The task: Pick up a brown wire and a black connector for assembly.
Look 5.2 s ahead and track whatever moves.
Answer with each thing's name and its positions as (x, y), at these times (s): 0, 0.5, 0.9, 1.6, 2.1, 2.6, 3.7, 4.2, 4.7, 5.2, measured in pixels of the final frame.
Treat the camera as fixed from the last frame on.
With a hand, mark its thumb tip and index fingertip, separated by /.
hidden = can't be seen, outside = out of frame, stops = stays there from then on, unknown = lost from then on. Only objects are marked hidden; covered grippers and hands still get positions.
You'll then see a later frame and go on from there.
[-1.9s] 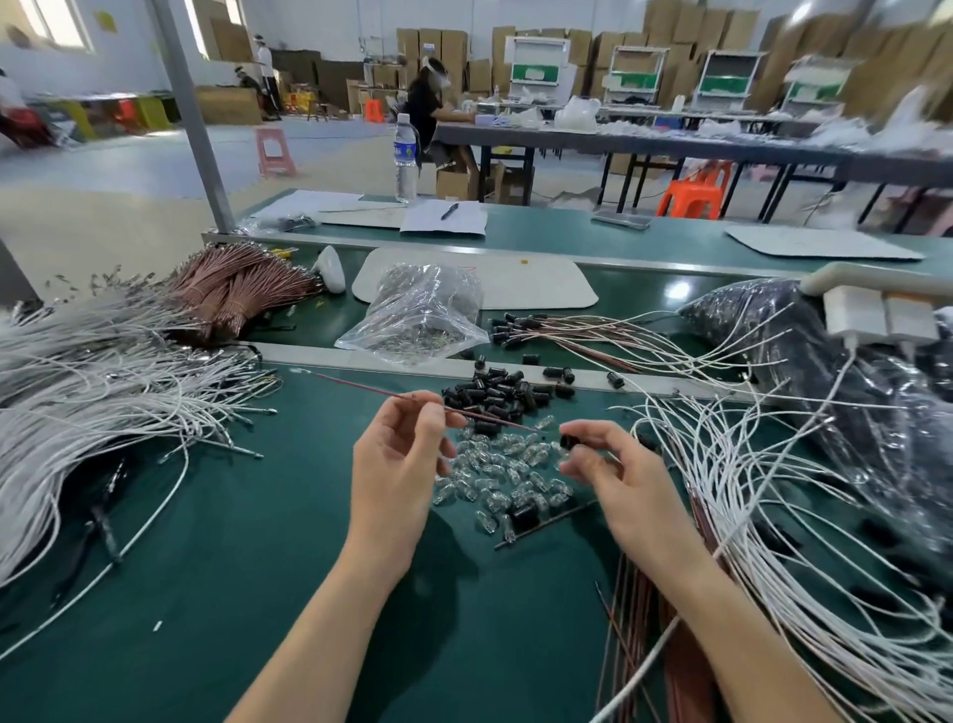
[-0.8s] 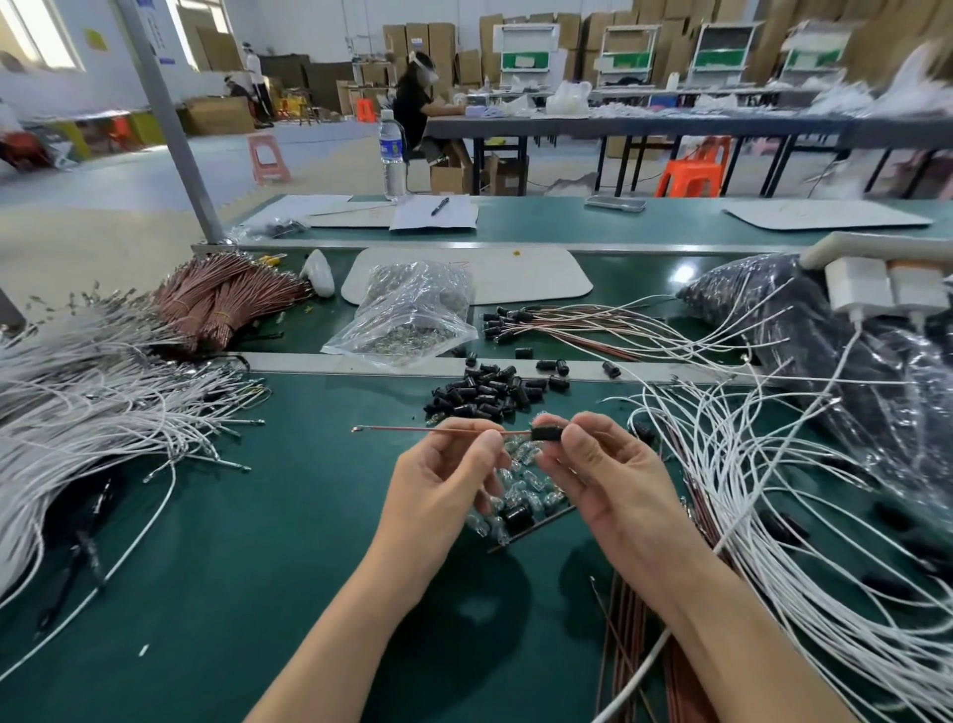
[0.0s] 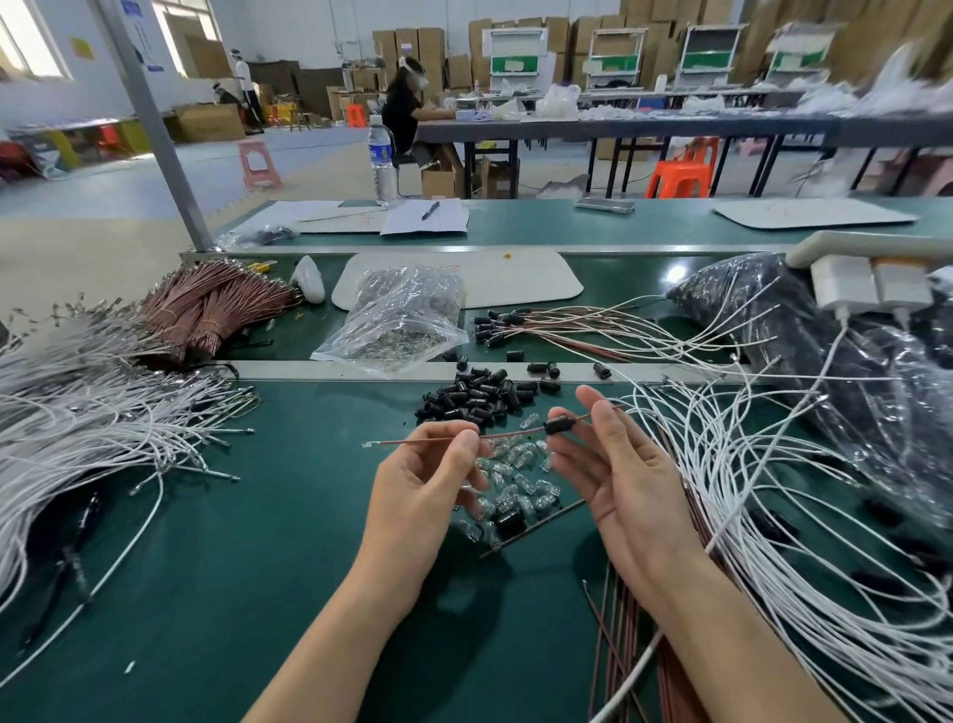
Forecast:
brown wire: (488, 435) (566, 432) (639, 427) (753, 396) (730, 404) (857, 407) (757, 379) (700, 392) (708, 399) (648, 401)
black connector socket: (558, 425) (539, 436) (528, 446) (635, 415) (616, 430) (705, 409) (639, 418) (601, 432) (604, 429) (574, 432)
brown wire: hidden hidden hidden (612, 590) (452, 509) (521, 549) stops
white wire: hidden hidden hidden hidden hidden hidden (444, 515) (360, 535) (374, 499) (370, 499)
left hand: (470, 437)/(480, 437) (483, 446)/(490, 441) (516, 454)/(522, 451) (607, 616)/(632, 609) (367, 480)/(379, 475) (471, 536)/(460, 535) (294, 425)/(284, 426) (526, 535)/(528, 513) (519, 473)/(518, 472) (512, 474)/(517, 473)
right hand: (596, 406)/(572, 389) (554, 430)/(530, 411) (545, 430)/(520, 419) (656, 396)/(630, 392) (643, 406)/(601, 408) (723, 399)/(707, 384) (650, 398)/(637, 388) (607, 416)/(590, 407) (621, 414)/(599, 407) (585, 429)/(560, 413)

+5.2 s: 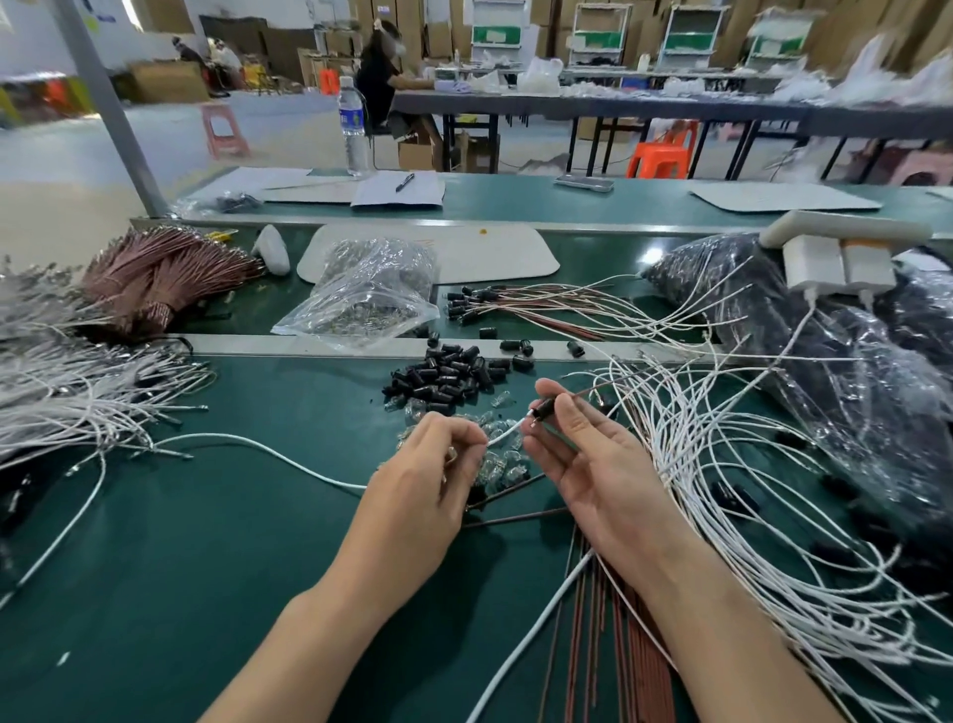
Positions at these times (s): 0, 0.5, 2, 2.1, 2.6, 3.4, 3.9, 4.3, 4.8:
brown wire: (619, 377) (590, 391) (627, 404) (628, 404) (608, 406) (601, 396) (580, 393) (581, 385) (572, 409)
black connector socket: (543, 408) (524, 422) (524, 420) (525, 422) (501, 435) (502, 436) (655, 381) (644, 372) (629, 391)
white wire: (328, 479) (326, 479) (318, 489) (319, 489) (332, 495) (365, 479) (516, 404) (510, 403) (508, 445)
left hand: (479, 451)/(484, 450) (472, 438)/(475, 442) (478, 442)/(481, 452) (482, 447)/(483, 453) (473, 439)/(493, 434) (485, 457)/(503, 428) (439, 436)/(455, 417) (451, 443)/(474, 430) (465, 468)/(490, 462)
right hand: (555, 405)/(530, 389) (535, 416)/(508, 399) (534, 422)/(505, 396) (533, 422)/(505, 400) (513, 429)/(497, 410) (568, 399)/(555, 393) (735, 361)/(717, 358) (647, 366)/(622, 346) (628, 374)/(611, 349)

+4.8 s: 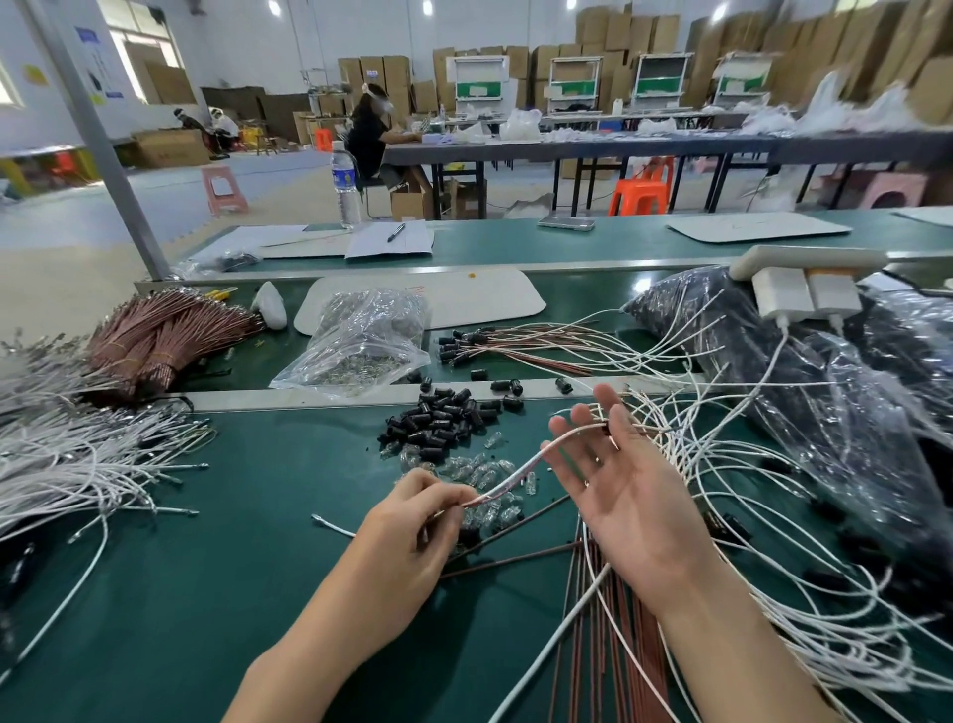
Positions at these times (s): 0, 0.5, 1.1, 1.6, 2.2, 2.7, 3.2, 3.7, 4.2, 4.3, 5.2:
brown wire: (558, 449) (560, 473) (567, 458) (555, 452) (547, 446) (552, 443) (563, 438) (573, 432) (567, 436) (571, 435) (563, 444)
black connector socket: (610, 428) (640, 436) (621, 442) (598, 438) (571, 435) (540, 449) (513, 466) (496, 480) (549, 443) (543, 445) (545, 452)
white wire: (499, 487) (503, 493) (497, 492) (484, 478) (481, 469) (483, 478) (509, 464) (544, 437) (535, 450) (534, 452) (577, 434)
left hand: (459, 512)/(483, 505) (468, 516)/(498, 477) (463, 519)/(498, 483) (450, 504)/(470, 481) (441, 496)/(459, 478) (450, 505)/(468, 484) (467, 505)/(484, 480) (473, 509)/(488, 489) (461, 498)/(479, 483) (459, 502)/(479, 481) (468, 504)/(493, 484)
right hand: (609, 412)/(591, 389) (620, 420)/(620, 384) (575, 443)/(587, 399) (617, 418)/(580, 402) (620, 413)/(599, 412) (544, 439)/(524, 428) (523, 444)/(505, 438) (508, 456)/(486, 446) (560, 430)/(533, 417) (551, 432)/(522, 419) (555, 435)/(530, 420)

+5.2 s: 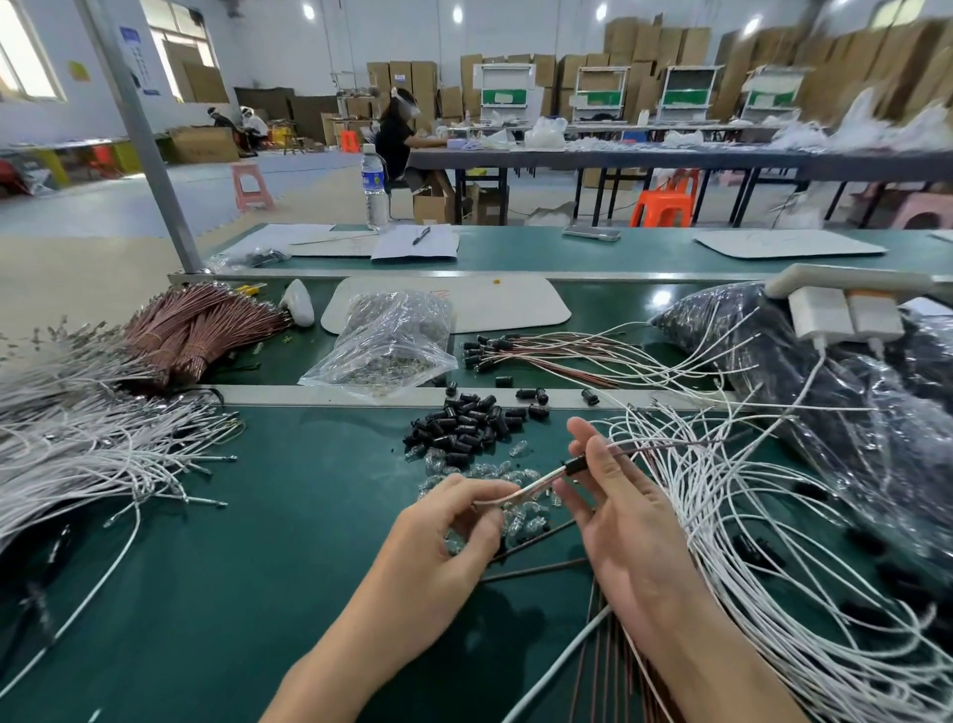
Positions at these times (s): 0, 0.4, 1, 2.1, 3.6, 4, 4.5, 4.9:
brown wire: (596, 458) (604, 456) (608, 461) (619, 470) (603, 469) stops
black connector socket: (576, 465) (549, 483) (525, 490) stops
white wire: (610, 449) (626, 448) (630, 446) (641, 464) (646, 455) stops
left hand: (497, 513)/(524, 494) (496, 507)/(517, 499) (493, 502)/(515, 494) (502, 496)/(513, 482) (489, 485)/(503, 494) (485, 496)/(498, 502) stops
right hand: (588, 448)/(563, 432) (600, 439)/(582, 440) (542, 466)/(532, 460) (565, 449)/(550, 465) (505, 501)/(512, 461) (505, 503)/(512, 460) (501, 502)/(508, 465) (501, 495)/(497, 468)

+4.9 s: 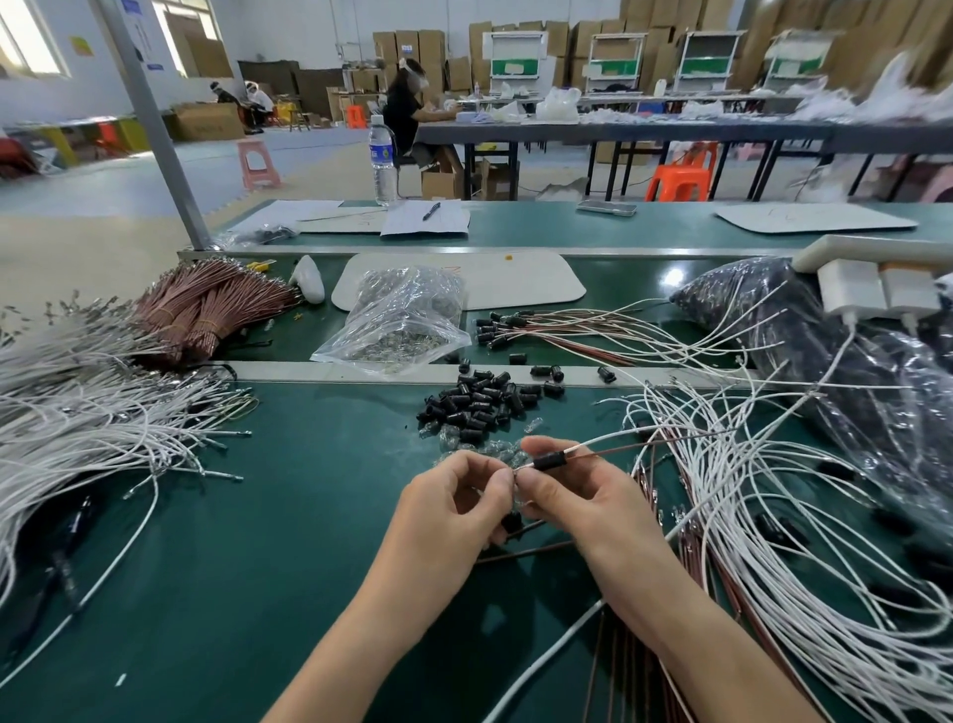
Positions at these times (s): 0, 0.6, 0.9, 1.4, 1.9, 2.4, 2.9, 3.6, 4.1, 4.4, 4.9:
brown wire: (625, 447) (651, 446) (660, 446) (659, 445) (648, 445) (649, 446) (646, 449) (638, 443) (634, 455) (633, 463) (619, 463)
black connector socket: (549, 461) (572, 448) (578, 443) (580, 440) (575, 443) (578, 446) (574, 448) (553, 440) (533, 459) (523, 459) (496, 470)
white wire: (670, 426) (689, 413) (695, 412) (694, 412) (684, 417) (684, 417) (682, 418) (674, 409) (670, 408) (675, 429) (667, 437)
small clear bulb: hidden hidden (456, 440) (520, 452) (529, 455) (533, 453) (529, 455) (520, 449) (515, 463) hidden hidden
left hand: (508, 472)/(515, 484) (453, 428)/(452, 415) (457, 427)/(452, 431) (518, 465)/(527, 447) (524, 467)/(534, 450) (526, 468)/(536, 443) (532, 473)/(537, 442) (518, 458)/(527, 446) (518, 472)/(524, 447) (530, 467)/(530, 451) (521, 469)/(489, 500)
right hand: (519, 471)/(515, 443) (547, 451)/(526, 462) (551, 447)/(534, 458) (553, 447)/(535, 452) (552, 451)/(531, 455) (552, 452)/(535, 453) (548, 454)/(525, 451) (567, 433)/(541, 440) (548, 445)/(524, 456) (546, 452)/(542, 443) (544, 458)/(521, 461)

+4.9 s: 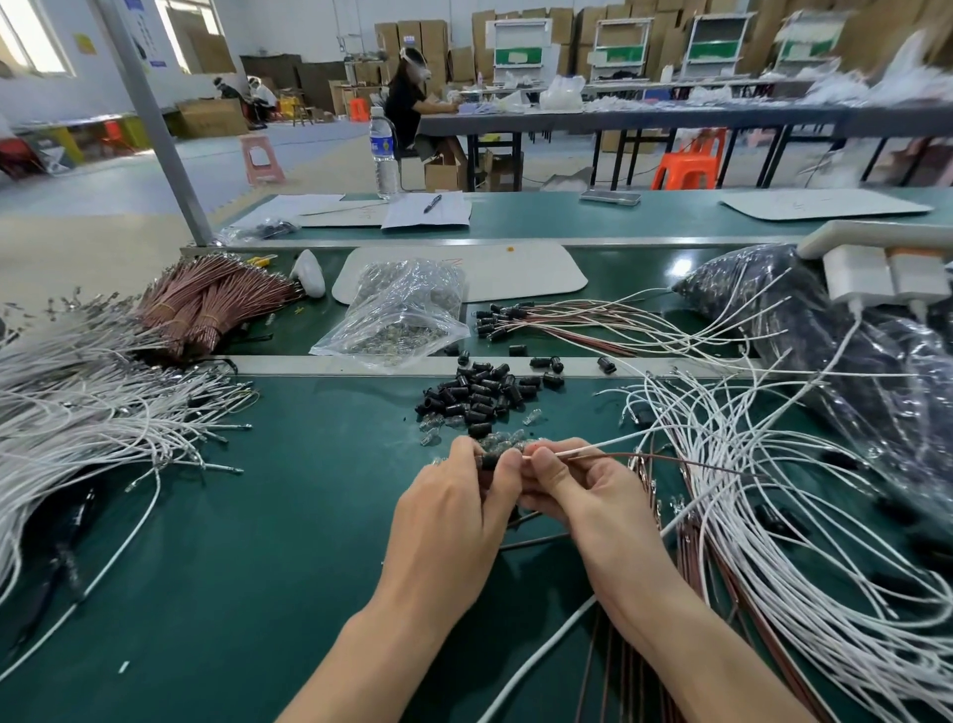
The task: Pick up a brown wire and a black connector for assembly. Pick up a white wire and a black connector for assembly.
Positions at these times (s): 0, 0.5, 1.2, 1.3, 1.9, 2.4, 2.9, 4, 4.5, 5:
brown wire: (614, 455) (606, 453) (494, 382) (523, 318) (587, 321) stops
black connector socket: (490, 462) (479, 460) (352, 385) (392, 337) (485, 322) stops
brown wire: (511, 546) (511, 546) (511, 546) (511, 546) (511, 546) (444, 490) (387, 442) (452, 474) (465, 479) (538, 437)
white wire: (663, 428) (657, 424) (569, 379) (595, 305) (638, 311) stops
black connector socket: hidden hidden hidden hidden hidden hidden hidden (573, 422) (520, 452) (521, 450)
left hand: (514, 460)/(483, 492) (498, 450)/(484, 491) (351, 379)/(370, 371) (392, 330)/(410, 327) (581, 449)/(552, 488) (552, 503)/(543, 496) (416, 413)/(409, 425) (497, 463)/(492, 461) (507, 466)/(501, 460) (514, 467)/(508, 461)
right hand: (537, 449)/(516, 453) (534, 441)/(512, 444) (632, 367)/(614, 355) (671, 275)/(648, 276) (639, 356)/(621, 373) (635, 412)/(611, 402) (531, 401)/(514, 402) (587, 415)/(568, 411) (532, 444)/(518, 432) (537, 443)/(520, 427)

